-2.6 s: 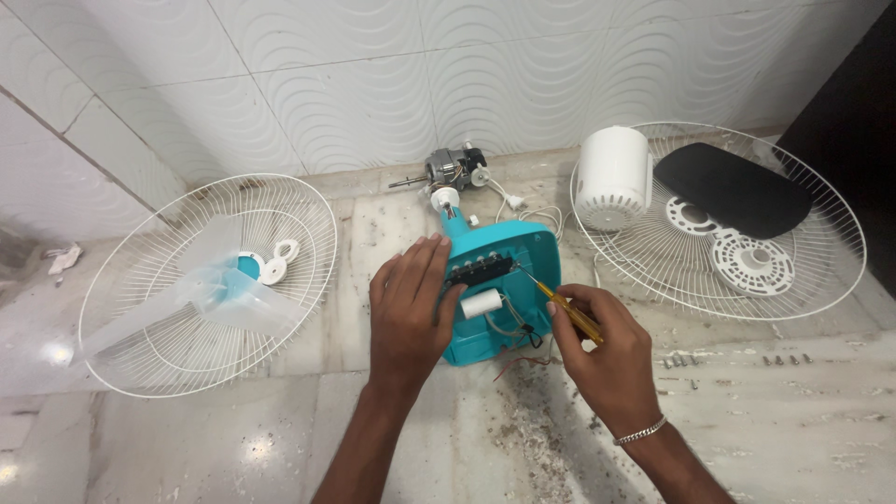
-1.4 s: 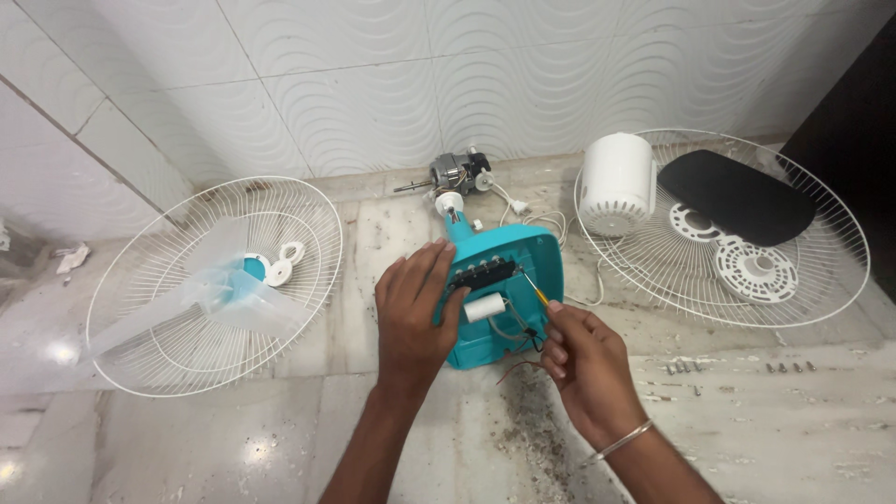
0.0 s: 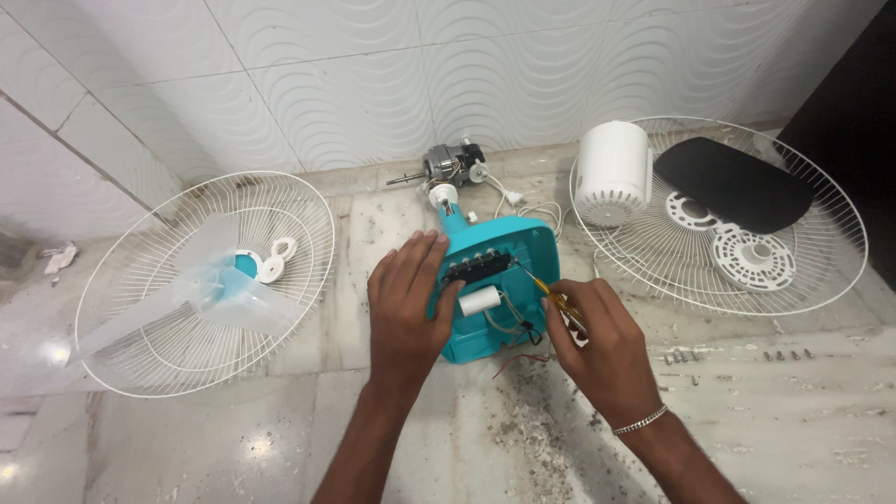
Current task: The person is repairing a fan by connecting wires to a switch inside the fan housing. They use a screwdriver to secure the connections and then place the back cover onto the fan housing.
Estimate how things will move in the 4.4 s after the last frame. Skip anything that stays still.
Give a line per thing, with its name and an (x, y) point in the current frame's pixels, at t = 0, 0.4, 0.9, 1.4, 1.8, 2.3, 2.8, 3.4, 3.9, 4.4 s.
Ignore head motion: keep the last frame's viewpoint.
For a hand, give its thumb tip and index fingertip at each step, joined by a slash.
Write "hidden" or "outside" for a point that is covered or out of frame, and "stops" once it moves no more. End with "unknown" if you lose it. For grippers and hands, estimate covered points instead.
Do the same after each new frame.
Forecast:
right hand: (547, 309)/(554, 292) (550, 303)/(559, 288) (546, 306)/(560, 283) (546, 304)/(552, 305) (571, 292)/(555, 305) (557, 305)/(561, 286) (549, 311)/(551, 287) (546, 298)/(529, 303) (567, 291)/(554, 294) (547, 308)/(551, 285)

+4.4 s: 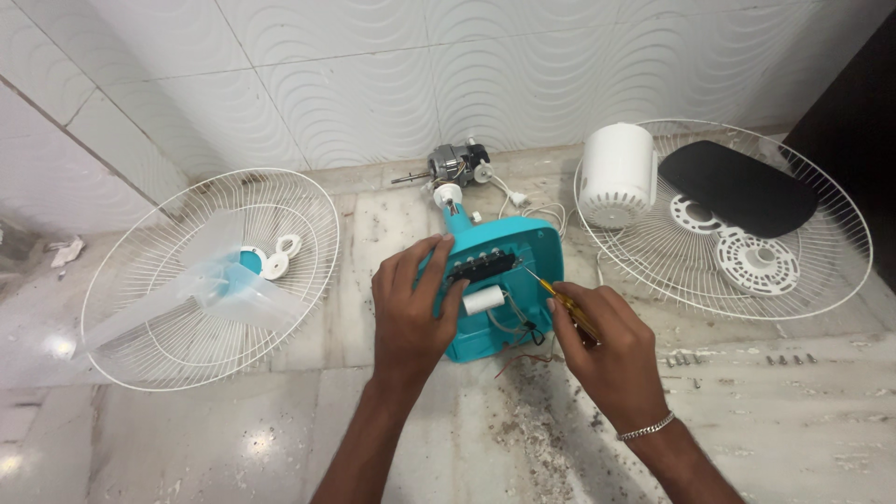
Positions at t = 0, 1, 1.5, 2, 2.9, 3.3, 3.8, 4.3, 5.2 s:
yellow-handled screwdriver: (561, 301) (543, 286) (547, 289) (559, 287) (568, 289) (583, 293) (569, 306) (563, 308) (553, 297)
right hand: (551, 308)/(555, 285) (544, 308)/(549, 286) (559, 289)/(543, 300) (570, 297)/(559, 291) (577, 297)/(568, 292) (580, 296)/(577, 289) (561, 312)/(568, 293) (558, 316)/(561, 297) (554, 315)/(554, 292)

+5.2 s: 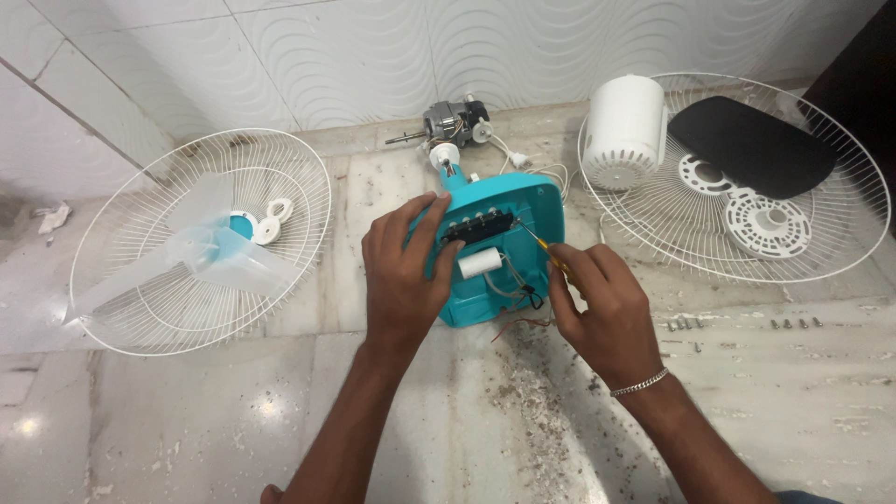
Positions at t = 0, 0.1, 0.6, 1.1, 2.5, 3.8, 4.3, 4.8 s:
yellow-handled screwdriver: (552, 255) (546, 247) (550, 260) (555, 251) (558, 258) (558, 249) (571, 252) (567, 256)
right hand: (552, 273)/(553, 249) (555, 272)/(553, 247) (541, 263)/(550, 256) (565, 256)/(559, 261) (548, 264)/(555, 247) (570, 246)/(569, 260) (558, 256)/(563, 243) (557, 258)/(565, 242)

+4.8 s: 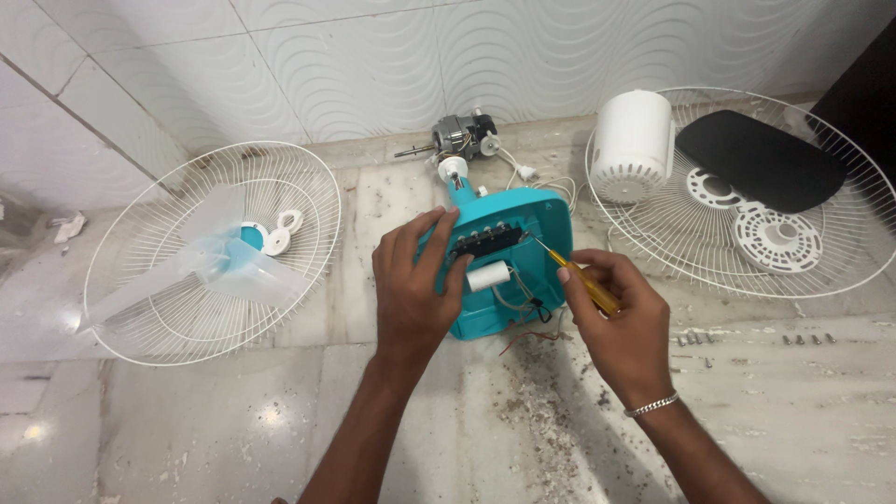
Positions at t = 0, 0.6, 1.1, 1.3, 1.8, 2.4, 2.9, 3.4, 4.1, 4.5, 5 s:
yellow-handled screwdriver: (575, 273) (561, 277) (553, 262) (554, 266) (583, 266) (561, 272) (547, 261) (554, 267) (570, 272) (672, 273) (642, 345)
right hand: (565, 276)/(573, 259) (553, 283)/(563, 274) (561, 264)/(558, 269) (569, 268)/(562, 278) (568, 267)/(571, 247) (554, 284)/(551, 256) (546, 281)/(545, 252) (549, 273)/(550, 251) (559, 276)/(560, 253) (667, 276)/(671, 253) (641, 348)/(645, 340)

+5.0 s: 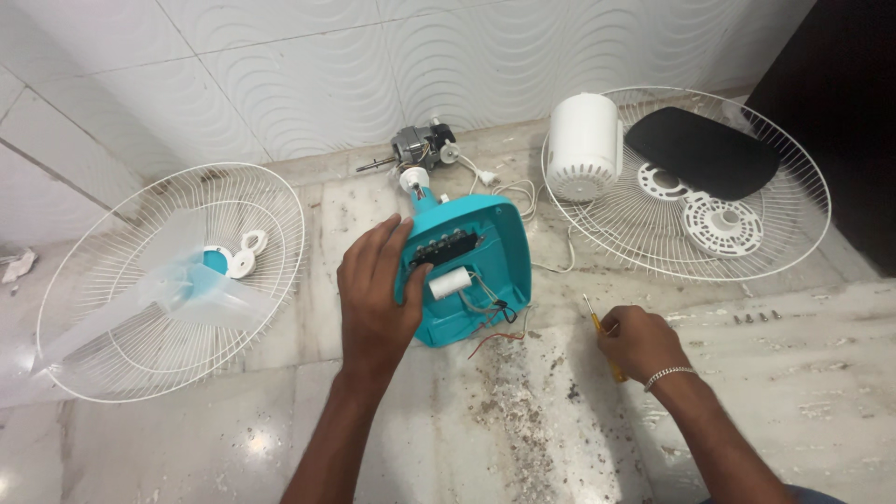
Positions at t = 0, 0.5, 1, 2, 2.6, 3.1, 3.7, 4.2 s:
yellow-handled screwdriver: (603, 337) (583, 346) stops
small screw: hidden hidden hidden hidden hidden hidden (483, 305) (436, 282)
right hand: (603, 340)/(607, 332) (642, 315)/(649, 305) (669, 320)/(678, 318) (674, 342)/(681, 343) (670, 339)/(675, 337) (579, 275)/(583, 266) (481, 309)/(477, 294) (438, 289)/(440, 278)

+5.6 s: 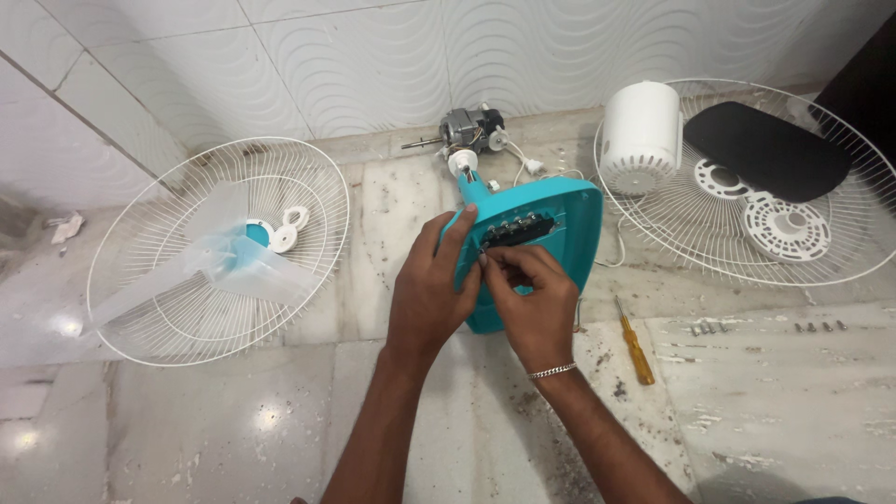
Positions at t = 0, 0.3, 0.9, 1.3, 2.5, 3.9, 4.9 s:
yellow-handled screwdriver: (634, 344) (634, 344) (634, 344) (634, 344) (634, 344) (626, 330) (575, 268)
right hand: (486, 261)/(489, 251) (485, 261)/(490, 252) (486, 261)/(489, 252) (490, 259)/(490, 252) (481, 259)/(489, 259) (616, 351)/(642, 351) (574, 280)/(581, 263)

